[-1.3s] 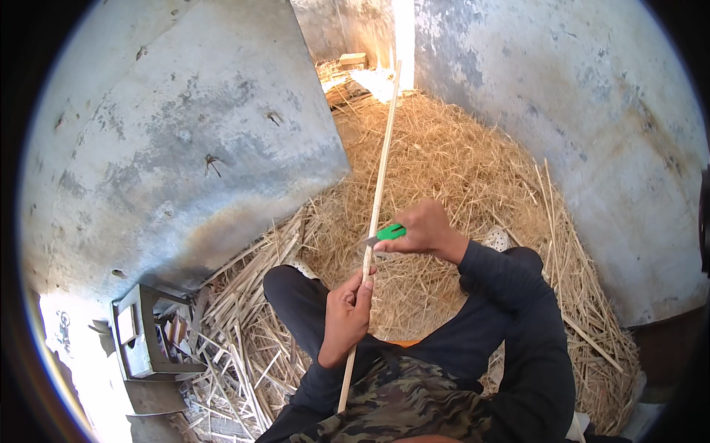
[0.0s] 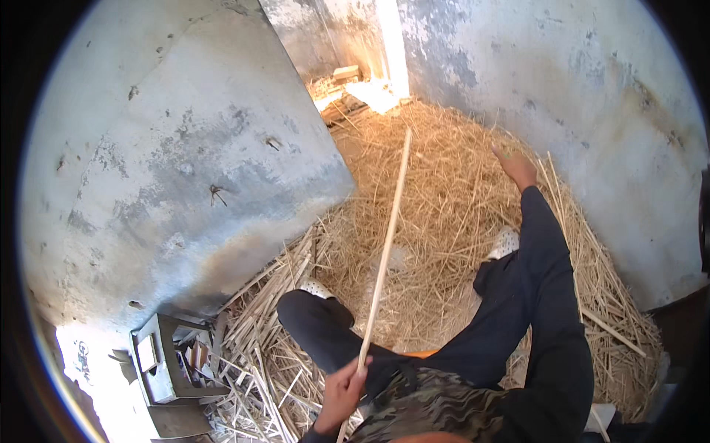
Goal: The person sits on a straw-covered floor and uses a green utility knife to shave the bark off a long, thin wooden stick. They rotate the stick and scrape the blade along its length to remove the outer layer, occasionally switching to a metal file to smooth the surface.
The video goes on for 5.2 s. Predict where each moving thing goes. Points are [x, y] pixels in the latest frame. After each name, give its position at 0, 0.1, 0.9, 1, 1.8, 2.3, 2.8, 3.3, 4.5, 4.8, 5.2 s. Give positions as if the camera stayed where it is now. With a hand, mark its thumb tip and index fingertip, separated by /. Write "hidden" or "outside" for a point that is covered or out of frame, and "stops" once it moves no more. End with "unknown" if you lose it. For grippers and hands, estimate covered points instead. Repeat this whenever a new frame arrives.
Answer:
long thin wooden stick: [380, 277] [382, 273] [385, 244] [382, 254] [424, 289] [412, 267] [392, 237] [390, 242] [386, 241] [382, 252] [394, 248]
green utility knife: [505, 154] [502, 158] [399, 253] [403, 235] [475, 140] [507, 156] [415, 216] [411, 212] [409, 216] [401, 230] [421, 177]
left hand: [370, 376]/[376, 367] [367, 364]/[373, 354] [378, 286]/[393, 278] [378, 289]/[394, 281] [395, 374]/[407, 363] [392, 347]/[398, 337] [391, 275]/[399, 263] [391, 294]/[400, 283] [388, 296]/[392, 280] [385, 303]/[389, 289] [391, 317]/[397, 301]
right hand: [493, 156]/[513, 176] [484, 151]/[505, 172] [388, 273]/[417, 252] [390, 253]/[423, 236] [462, 137]/[486, 153] [495, 152]/[511, 172] [401, 233]/[430, 219] [400, 231]/[432, 214] [398, 232]/[429, 222] [389, 251]/[417, 232] [405, 191]/[435, 184]

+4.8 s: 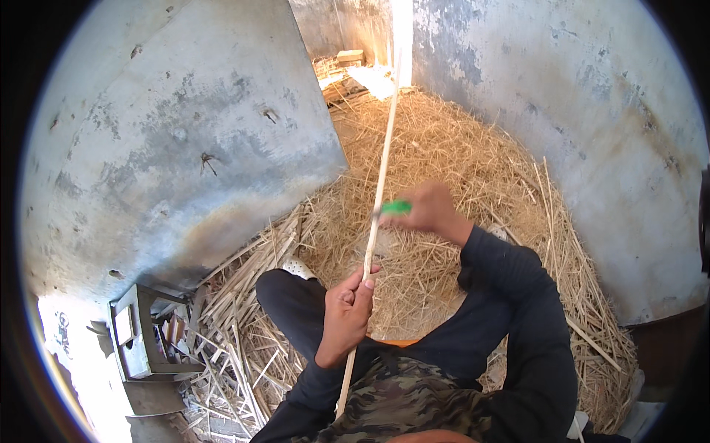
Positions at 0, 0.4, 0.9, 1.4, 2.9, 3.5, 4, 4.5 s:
long thin wooden stick: [374, 227] [387, 224] [423, 266] [369, 217] [425, 277] [378, 234] [385, 234] [389, 241]
green utility knife: [395, 208] [420, 157] [497, 124] [430, 176] hidden [400, 223] [410, 179] [419, 177]
left hand: [372, 281]/[378, 267] [378, 296]/[385, 281] [384, 353]/[392, 343] [367, 264]/[371, 248] [380, 359]/[380, 338] [375, 275]/[371, 254] [375, 300]/[375, 272] [372, 302]/[372, 275]
right hand: [380, 227]/[411, 212] [403, 169]/[434, 166] [486, 115]/[499, 138] [414, 182]/[445, 188] [501, 129]/[512, 157] [391, 231]/[421, 222] [400, 191]/[429, 193] [397, 196]/[426, 201]

